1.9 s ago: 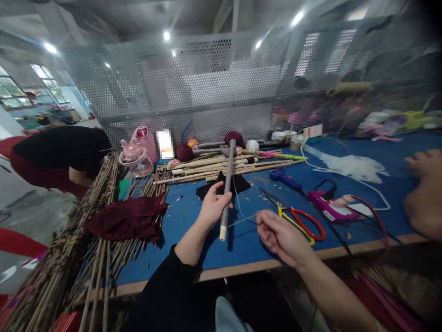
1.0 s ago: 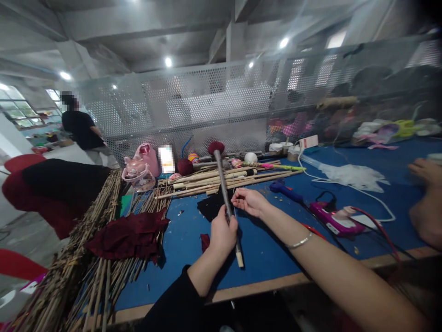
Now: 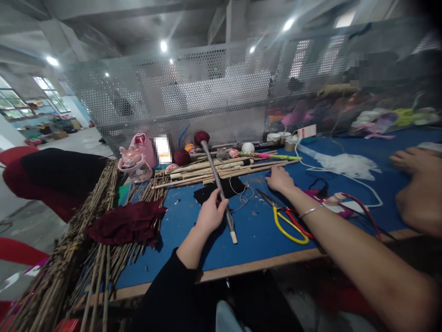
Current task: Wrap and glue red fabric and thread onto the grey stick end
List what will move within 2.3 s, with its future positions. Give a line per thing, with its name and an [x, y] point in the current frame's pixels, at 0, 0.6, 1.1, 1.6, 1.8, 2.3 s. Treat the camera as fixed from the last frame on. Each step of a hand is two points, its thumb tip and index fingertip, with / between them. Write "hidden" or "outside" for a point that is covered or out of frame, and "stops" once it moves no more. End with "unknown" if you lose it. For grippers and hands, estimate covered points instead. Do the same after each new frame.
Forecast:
blue hot glue gun: [274, 176] [276, 174] [275, 177] [280, 178] [279, 179] [318, 181]
left hand: [225, 201]/[220, 191] [234, 209]/[226, 213] [227, 204]/[223, 213] [226, 208]/[223, 214] [226, 208]/[222, 212] [229, 198]/[227, 200]
right hand: [264, 177]/[271, 170] [279, 179]/[286, 165] [274, 183]/[269, 181] [291, 226]/[282, 217] [282, 188]/[286, 182] [310, 200]/[314, 210]

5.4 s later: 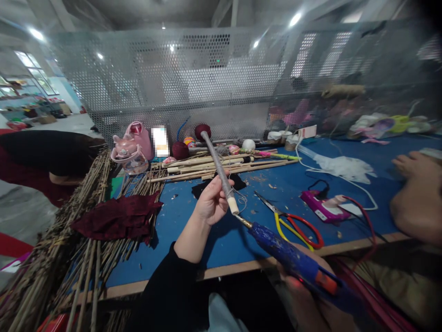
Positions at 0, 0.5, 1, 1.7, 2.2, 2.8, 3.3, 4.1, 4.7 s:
grey stick with maroon ball head: [218, 164] [220, 166] [219, 167] [220, 166] [227, 165] [226, 164] [226, 166] [215, 171] [212, 171]
blue hot glue gun: [300, 266] [311, 240] [321, 215] [322, 226] [323, 201] [292, 193] [313, 194] [302, 232] [290, 224]
thin grey thread: [241, 200] [242, 199] [242, 199] [243, 198] [239, 214] [239, 216] [252, 221] [246, 201] [246, 199]
left hand: [222, 179]/[227, 173] [225, 183]/[230, 175] [225, 183]/[231, 175] [226, 183]/[231, 175] [241, 183]/[242, 181] [241, 185]/[243, 182] [238, 185]/[239, 179] [219, 178]/[224, 171] [213, 178]/[219, 167]

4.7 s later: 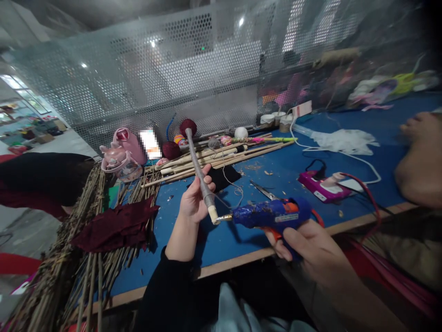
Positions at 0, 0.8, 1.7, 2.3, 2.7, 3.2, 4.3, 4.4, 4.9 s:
grey stick with maroon ball head: [198, 169] [199, 168] [212, 174] [213, 172] [209, 172] [206, 166] [212, 170] stops
blue hot glue gun: [275, 216] [279, 220] [293, 221] [270, 170] [265, 159] [269, 163] stops
thin grey thread: [238, 192] [238, 192] [235, 195] [236, 192] [236, 195] [241, 212] [243, 209] stops
left hand: [200, 176]/[205, 164] [202, 175]/[209, 167] [224, 182]/[221, 186] [233, 188]/[226, 189] [230, 186]/[225, 186] [219, 178]/[222, 186] [204, 216]/[207, 230] [207, 218]/[205, 234] [217, 232]/[221, 227]
right hand: [281, 227]/[270, 233] [283, 231]/[273, 236] [295, 236]/[281, 224] unknown

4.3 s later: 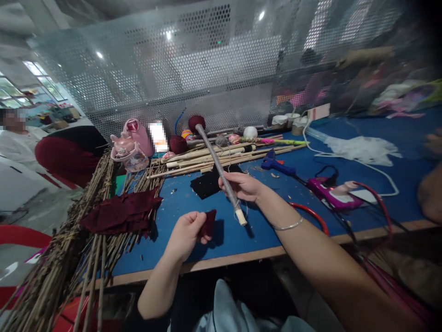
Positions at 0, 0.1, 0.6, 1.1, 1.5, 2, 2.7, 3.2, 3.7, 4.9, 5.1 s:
small dark red fabric piece: [209, 223] [209, 228] [215, 226] [215, 242] [216, 240] [238, 247] [233, 233] [230, 224] stops
left hand: [206, 211]/[207, 225] [208, 213]/[205, 228] [217, 227]/[222, 223] [213, 233]/[214, 236] [218, 234]/[212, 234] [240, 246]/[230, 239] [235, 230]/[221, 231] [239, 230]/[219, 214] [233, 230]/[225, 237] [228, 226]/[236, 237] [229, 224]/[237, 236]
right hand: [221, 174]/[221, 184] [221, 174]/[221, 184] [221, 174]/[220, 185] [220, 175]/[219, 185] [221, 174]/[219, 185] [217, 176]/[217, 188] [216, 176]/[216, 188] [217, 177]/[217, 188] [216, 179]/[216, 189] stops

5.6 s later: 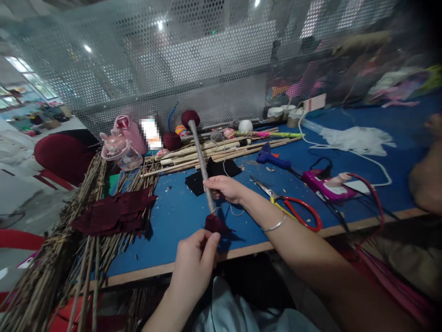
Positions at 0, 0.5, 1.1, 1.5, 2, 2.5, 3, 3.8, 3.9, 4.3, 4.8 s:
grey stick with maroon ball head: [202, 161] [206, 163] [211, 163] stops
small dark red fabric piece: [215, 225] [209, 226] [188, 224] [195, 221] [197, 218] [200, 222] [195, 227] [189, 224] stops
thin grey thread: [236, 210] [234, 210] [231, 182] stops
left hand: [219, 237]/[217, 252] [200, 234]/[199, 226] [195, 230]/[191, 219] [194, 232]/[195, 221] [198, 228]/[196, 217] [192, 225]/[181, 209] [203, 232]/[183, 222] [196, 229]/[194, 225] [196, 230]/[196, 226] [198, 230]/[171, 225] [200, 225]/[190, 223]
right hand: [202, 182]/[208, 190] [201, 183]/[205, 183] [198, 181]/[204, 183] [199, 180]/[204, 182] [198, 181]/[204, 184] [202, 183]/[203, 178] [198, 182]/[204, 184] stops

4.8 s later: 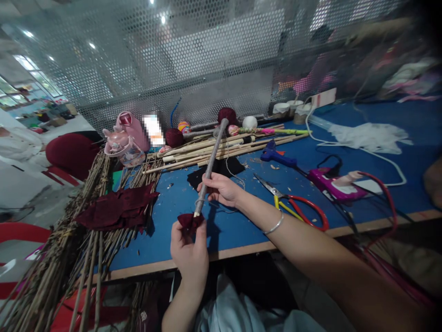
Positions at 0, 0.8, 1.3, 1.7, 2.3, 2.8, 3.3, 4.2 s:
grey stick with maroon ball head: [213, 160] [212, 161] [212, 162] [211, 163] [208, 164] [209, 168] [212, 166] [206, 160]
small dark red fabric piece: [190, 222] [187, 225] [187, 224] [191, 223] [186, 225] [199, 230] [199, 225] [178, 218]
left hand: [202, 222]/[192, 220] [197, 220]/[194, 224] [195, 220]/[190, 222] [197, 220]/[188, 220] [196, 220]/[186, 216] [202, 230]/[198, 222] [201, 225]/[200, 213] [188, 218]/[185, 213]
right hand: [201, 180]/[204, 180] [200, 184]/[204, 184] [200, 186]/[203, 185] [198, 202]/[207, 210] [200, 195]/[206, 204] [198, 208]/[201, 213] [201, 227]/[202, 219] [185, 215]/[190, 205]

